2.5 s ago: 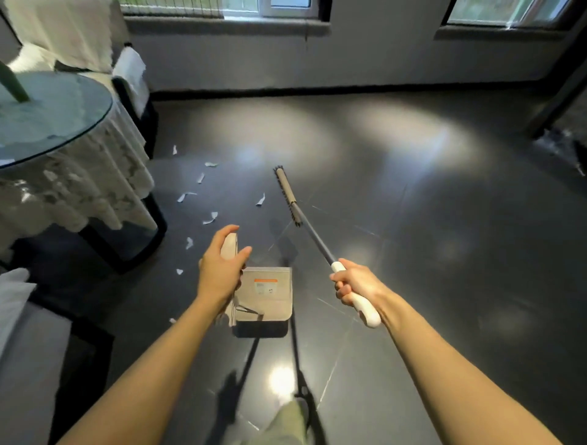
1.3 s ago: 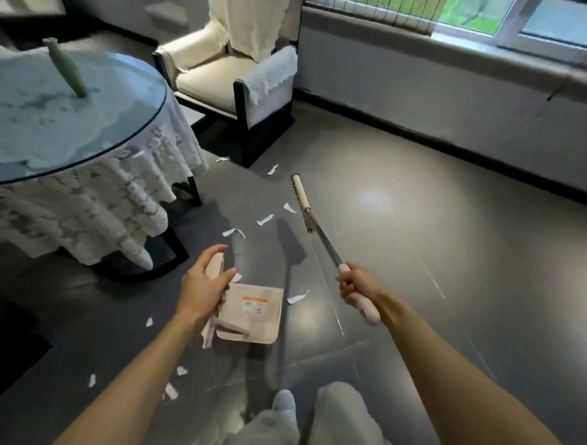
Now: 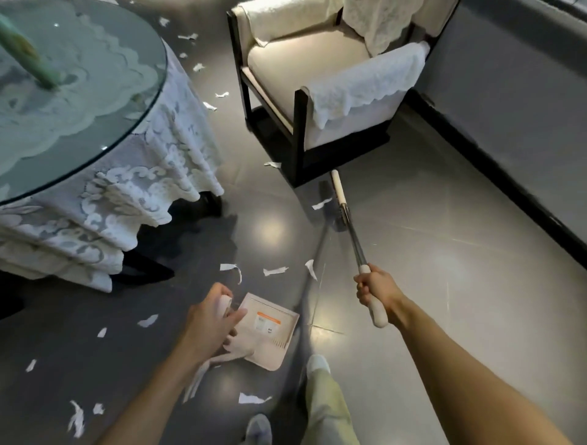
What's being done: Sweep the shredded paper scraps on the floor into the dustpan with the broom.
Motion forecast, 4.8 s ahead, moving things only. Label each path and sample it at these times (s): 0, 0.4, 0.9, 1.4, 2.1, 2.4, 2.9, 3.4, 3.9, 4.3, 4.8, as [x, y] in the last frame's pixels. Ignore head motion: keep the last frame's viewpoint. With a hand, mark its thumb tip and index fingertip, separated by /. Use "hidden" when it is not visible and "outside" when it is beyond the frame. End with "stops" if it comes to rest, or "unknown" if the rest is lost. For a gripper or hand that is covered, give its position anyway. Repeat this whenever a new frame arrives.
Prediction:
broom with cream handle: [356, 243] [352, 219] [327, 292] [328, 343] [257, 428] outside outside outside outside [121, 405] outside
beige long-handled dustpan: [262, 332] [277, 296] [264, 342] [234, 409] outside outside outside outside outside outside outside
white paper strip: [321, 204] [321, 204] [301, 246] [237, 303] [237, 303] [237, 303] [237, 303] [237, 303] outside [102, 411] hidden
white paper strip: [274, 271] [274, 271] [274, 271] [274, 271] [205, 367] outside outside outside outside outside hidden
white paper strip: [311, 269] [311, 269] [311, 269] [311, 269] [237, 371] outside outside outside hidden hidden hidden
left hand: [243, 310]/[230, 303] [260, 312]/[247, 294] [248, 312]/[245, 299] [209, 381]/[205, 362] outside outside outside outside outside outside outside
right hand: [358, 281]/[356, 270] [358, 244]/[354, 240] [344, 326]/[335, 318] [349, 405]/[354, 369] outside outside outside outside outside [135, 433]/[130, 441] outside

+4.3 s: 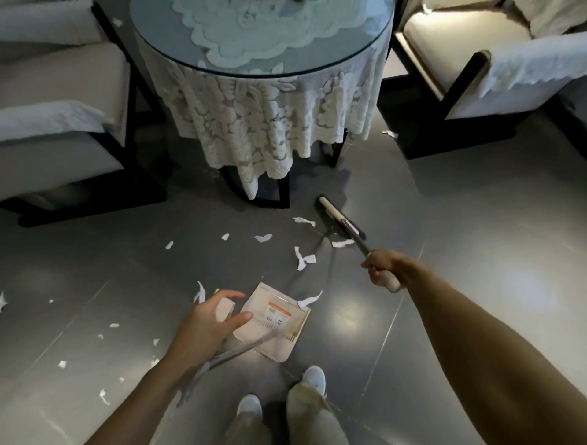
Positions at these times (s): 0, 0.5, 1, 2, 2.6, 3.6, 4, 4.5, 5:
broom with cream handle: [360, 242] [318, 329] [312, 340] [252, 277] [252, 277] outside outside outside outside
beige long-handled dustpan: [271, 323] [252, 345] [226, 376] [192, 362] [172, 372] outside outside outside outside
twisted white paper scrap: [200, 292] [200, 292] [200, 292] [200, 292] [200, 292] [200, 292] [200, 292] outside hidden
left hand: [249, 313]/[245, 298] [251, 296]/[243, 290] [222, 328]/[215, 320] [144, 366]/[139, 351] [134, 382]/[122, 368] [113, 399]/[107, 389] outside outside outside
right hand: [365, 266]/[367, 268] [336, 358]/[334, 356] [342, 375]/[331, 365] [257, 300]/[258, 295] [256, 308]/[260, 290] outside outside outside outside

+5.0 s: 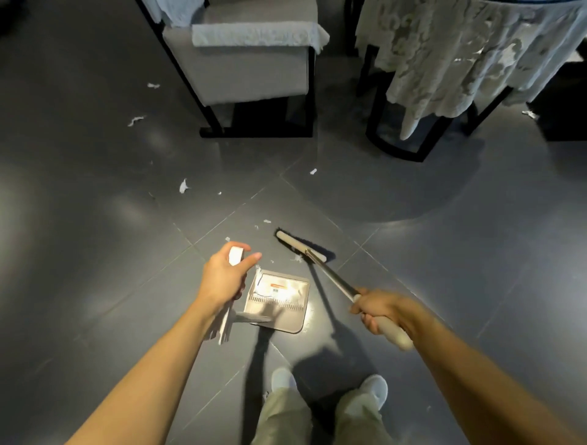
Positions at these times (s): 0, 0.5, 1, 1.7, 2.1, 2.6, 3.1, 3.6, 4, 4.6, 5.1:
broom with cream handle: [338, 280] [307, 286] [315, 181] [290, 179] [210, 263] [215, 264] [178, 275] [169, 289] [138, 307] [84, 304] [69, 268]
beige long-handled dustpan: [276, 302] [253, 293] [249, 211] [204, 186] [112, 274] [77, 314] [71, 308] [34, 295] [1, 296] [17, 285] outside
left hand: [259, 252]/[251, 250] [244, 243]/[236, 244] [220, 193]/[214, 191] [187, 176]/[180, 171] [96, 248]/[93, 239] [66, 290]/[61, 283] [59, 275]/[56, 270] [31, 259]/[31, 252] [10, 253]/[17, 246] [40, 224]/[43, 221] outside
right hand: [351, 310]/[346, 304] [326, 314]/[324, 288] [321, 204]/[328, 188] [297, 198]/[297, 197] [221, 284]/[220, 281] [219, 294]/[226, 278] [182, 305]/[190, 292] [161, 320]/[167, 314] [116, 348]/[141, 326] [69, 338]/[94, 319] [56, 304]/[83, 280]

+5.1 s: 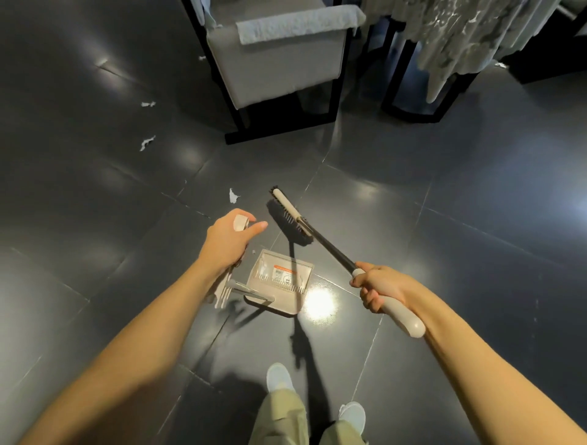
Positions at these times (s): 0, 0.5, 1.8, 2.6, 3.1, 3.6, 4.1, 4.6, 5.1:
broom with cream handle: [337, 254] [267, 261] [254, 153] [147, 157] [101, 102] [95, 53] [84, 24] [76, 17] outside
beige long-handled dustpan: [277, 283] [211, 290] [161, 165] [101, 151] [42, 122] [21, 69] [14, 37] [13, 15] outside
crumpled white paper scrap: [148, 104] [148, 104] [148, 104] [148, 104] [148, 104] [148, 104] [148, 104] [51, 7] hidden
left hand: [264, 220]/[256, 222] [179, 248]/[172, 248] [135, 133]/[129, 133] [109, 104]/[94, 108] [27, 91]/[13, 96] [1, 48]/outside outside outside outside
right hand: [358, 286]/[350, 263] [284, 285]/[276, 279] [258, 173]/[257, 171] [162, 169]/[158, 165] [107, 115]/[115, 115] [97, 66]/[104, 70] [85, 31]/[97, 39] [77, 23]/[84, 31] outside

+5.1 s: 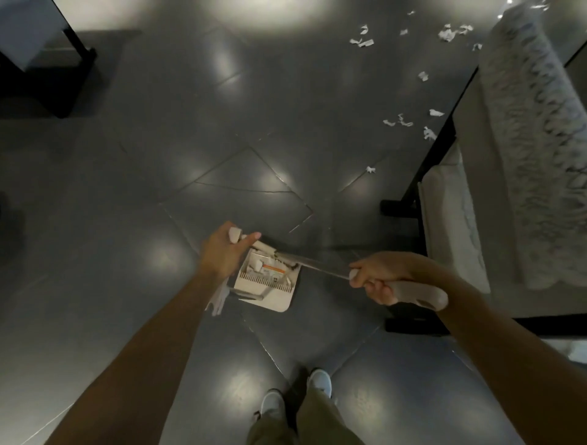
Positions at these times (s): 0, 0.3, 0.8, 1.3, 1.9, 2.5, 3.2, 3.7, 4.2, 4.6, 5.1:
broom with cream handle: [328, 269] [350, 215] [369, 123] [400, 84] [377, 83] [395, 35] [499, 43] [474, 40] [429, 22] outside outside
beige long-handled dustpan: [266, 281] [288, 240] [312, 127] [333, 70] [347, 46] [365, 15] outside outside outside outside outside
crumpled white paper scrap: [429, 134] [429, 134] [429, 134] [429, 134] [429, 134] [429, 134] [429, 134] [429, 134] [412, 127] hidden hidden
left hand: [258, 231]/[242, 241] [270, 198]/[253, 209] [307, 94]/[295, 96] [342, 45]/[333, 46] [367, 23]/[359, 24] outside outside outside outside outside outside
right hand: [354, 286]/[344, 281] [371, 237]/[364, 233] [366, 141]/[378, 136] [394, 98]/[398, 100] [370, 89]/[372, 95] [384, 45]/[398, 49] [487, 46]/[495, 54] [462, 46]/[464, 51] [421, 20]/[431, 33] outside outside

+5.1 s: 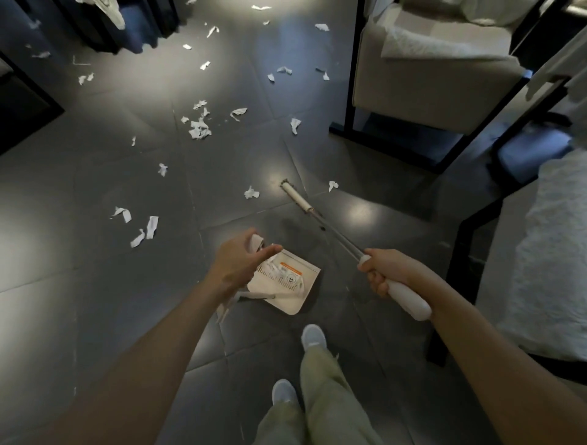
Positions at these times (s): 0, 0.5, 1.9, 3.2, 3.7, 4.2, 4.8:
broom with cream handle: [347, 244] [351, 176] [145, 256] outside outside outside outside
beige long-handled dustpan: [283, 282] [247, 245] [83, 262] outside outside outside outside
left hand: [281, 245]/[265, 249] [215, 253]/[201, 250] [59, 226]/[37, 236] outside outside outside outside
right hand: [360, 268]/[357, 254] [361, 192]/[358, 195] [157, 291]/[172, 262] outside outside outside outside

